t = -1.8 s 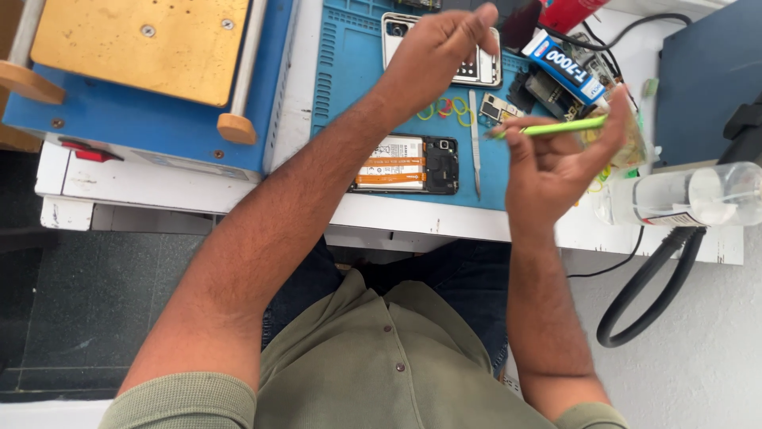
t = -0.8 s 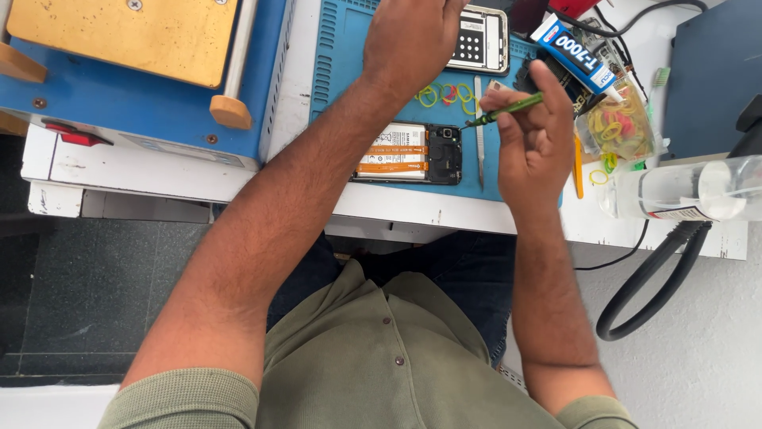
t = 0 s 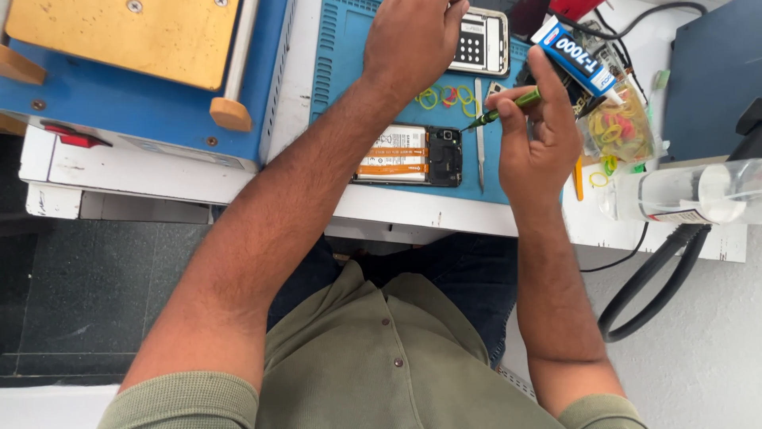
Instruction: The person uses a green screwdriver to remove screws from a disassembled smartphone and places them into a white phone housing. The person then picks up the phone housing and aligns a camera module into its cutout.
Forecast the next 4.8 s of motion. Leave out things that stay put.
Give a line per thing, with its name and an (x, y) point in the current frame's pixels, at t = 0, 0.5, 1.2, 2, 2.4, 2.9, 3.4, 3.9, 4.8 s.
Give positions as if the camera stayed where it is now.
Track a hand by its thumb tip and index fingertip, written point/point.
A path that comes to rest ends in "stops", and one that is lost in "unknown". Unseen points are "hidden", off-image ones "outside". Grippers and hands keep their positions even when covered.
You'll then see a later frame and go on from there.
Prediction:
green screwdriver: (505, 108) (505, 110) (502, 109) (524, 88) (522, 91) (526, 93) (530, 95) (555, 90) (575, 94)
left hand: (463, 5)/(449, 10) (462, 9)/(449, 12) (459, 11)/(452, 6) (447, 39)/(448, 38) (446, 38)/(450, 33) (439, 26)/(445, 26) (431, 40)/(438, 40) (486, 29)/(469, 39) (505, 61)/(493, 90)
right hand: (500, 103)/(534, 57) (487, 101)/(528, 58) (485, 103)/(530, 60) (523, 82)/(573, 46) (522, 85)/(570, 50) (526, 87)/(572, 52) (528, 90)/(576, 55) (561, 91)/(609, 61) (570, 94)/(652, 78)

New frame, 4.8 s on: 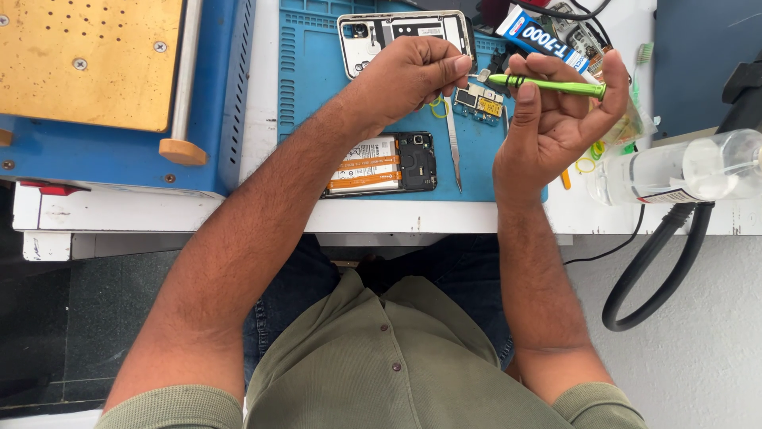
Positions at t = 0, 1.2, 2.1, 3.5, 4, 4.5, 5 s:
green screwdriver: (539, 83) (538, 83) (502, 90) (440, 115) (445, 107) (448, 106) (443, 109)
left hand: (466, 59)/(461, 88) (466, 60)/(458, 88) (450, 16)/(439, 38) outside/(407, 7) outside/(409, 5) stops
right hand: (534, 84)/(614, 58) (533, 82)/(616, 55) (489, 91)/(552, 53) (423, 120)/(451, 73) (442, 106)/(469, 55) (450, 113)/(493, 53) (431, 102)/(457, 55)

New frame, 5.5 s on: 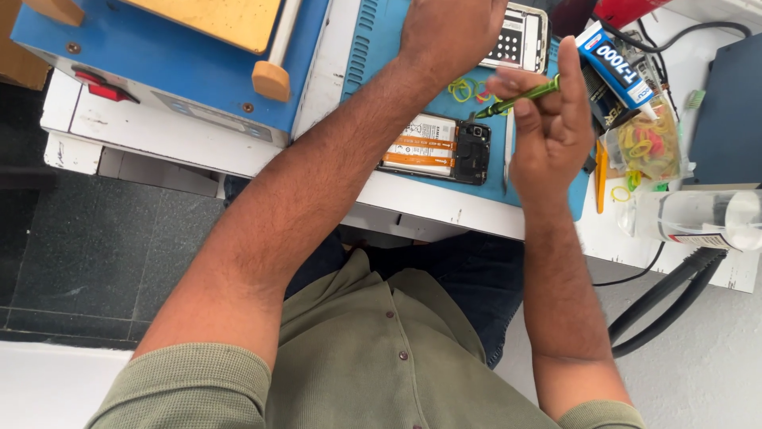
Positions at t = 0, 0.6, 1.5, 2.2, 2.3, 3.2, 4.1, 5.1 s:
green screwdriver: (516, 100) (514, 103) (566, 93) (561, 67) (568, 67) (587, 84) (576, 88) (579, 93)
left hand: outside/(488, 7) outside/(480, 18) (496, 13)/(493, 9) (486, 25)/(494, 21) (490, 38)/(502, 28) (510, 77)/(505, 60) (514, 84)/(500, 66) (515, 92)/(503, 68)
right hand: (523, 108)/(566, 59) (506, 104)/(545, 57) (554, 89)/(619, 55) (563, 67)/(584, 63) (579, 69)/(598, 66) (600, 92)/(640, 70) (563, 92)/(632, 73) (566, 96)/(637, 78)

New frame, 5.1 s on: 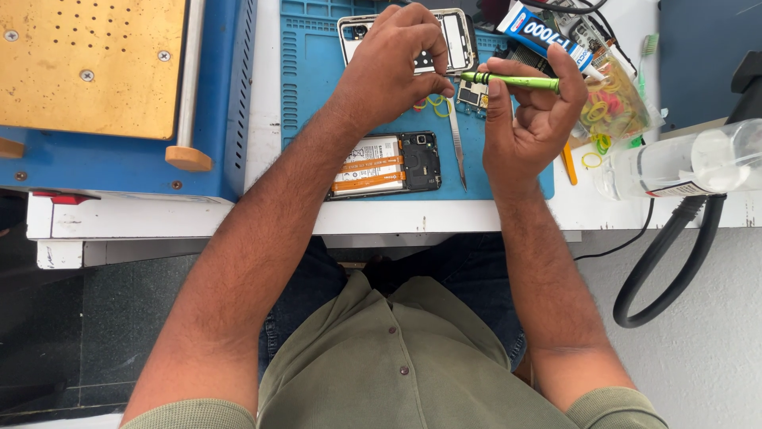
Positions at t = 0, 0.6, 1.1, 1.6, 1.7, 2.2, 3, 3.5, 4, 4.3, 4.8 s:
green screwdriver: (505, 80) (502, 81) (515, 79) (486, 154) (470, 175) (447, 182) (447, 172) (442, 169) (437, 165) (442, 163) (439, 172)
left hand: (454, 90)/(434, 72) (454, 93)/(434, 72) (457, 115)/(453, 51) (444, 30)/(444, 20) (451, 27)/(445, 15) (461, 33)/(445, 31) (462, 30)/(447, 25) (462, 28)/(446, 20) (470, 38)/(452, 28) (472, 43)/(454, 32) (464, 41)/(453, 40)
right hand: (496, 84)/(553, 52) (495, 85)/(546, 54) (507, 83)/(575, 48) (486, 152)/(536, 124) (473, 177)/(516, 148) (459, 183)/(488, 153) (439, 166)/(465, 120) (426, 163)/(454, 116) (438, 173)/(458, 121) (444, 160)/(470, 116) (436, 165)/(457, 125)

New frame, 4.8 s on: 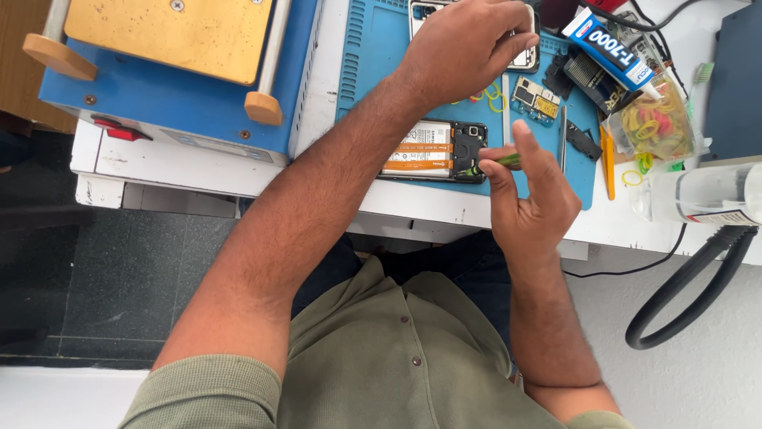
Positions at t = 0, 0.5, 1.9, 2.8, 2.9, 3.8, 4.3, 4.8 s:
white phone housing: (473, 37) (473, 37) (473, 37) (473, 37) (473, 37) (473, 37) (491, 53) (487, 18)
right hand: (489, 158)/(523, 119) (491, 158)/(533, 121) (502, 189)/(494, 157) (524, 212)/(516, 199) (522, 213)/(517, 200) (530, 61)/(540, 28) (552, 50)/(558, 47) (527, 54)/(539, 49)

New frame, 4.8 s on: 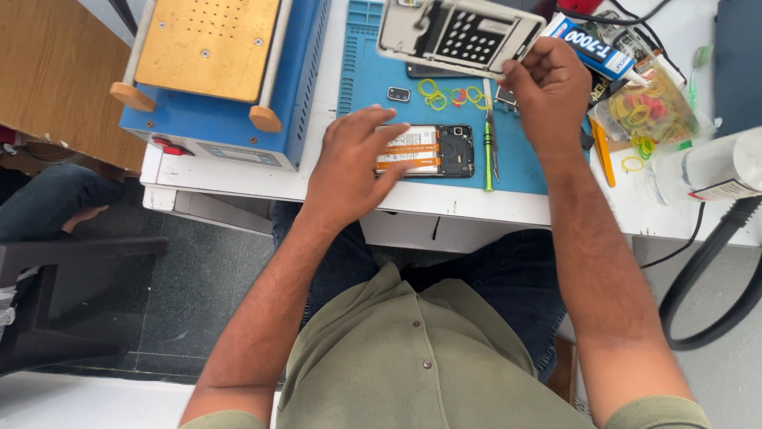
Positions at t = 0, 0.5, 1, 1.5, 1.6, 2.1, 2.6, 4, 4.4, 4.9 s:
white phone housing: (460, 35) (475, 34) (491, 39) (509, 59) (509, 58) (510, 59) (455, 10) (550, 18) (549, 14) (517, 16)
small black camera module: (398, 94) (398, 94) (398, 94) (398, 94) (398, 94) (398, 94) (398, 94) (398, 95) (400, 88) (458, 13)
small white fingerprint sensor: hidden hidden hidden (475, 73) (475, 73) (474, 78) (465, 93) (443, 118) stops
left hand: (409, 165)/(399, 124) (432, 47)/(432, 36) (451, 54)/(457, 43) (468, 83)/(480, 52) (468, 86)/(479, 50) (466, 82)/(479, 59) (415, 28)/(420, 6) (401, 110)/(397, 89) (410, 96)/(401, 85) (449, 22)/(468, 5)
right hand: (505, 60)/(515, 55) (533, 50)/(545, 21) (499, 69)/(495, 46) (476, 83)/(486, 66) (476, 83)/(486, 70) (479, 86)/(484, 81) (473, 91)/(475, 87) (632, 26)/(541, 30) (616, 25)/(536, 29) (593, 28)/(516, 27)

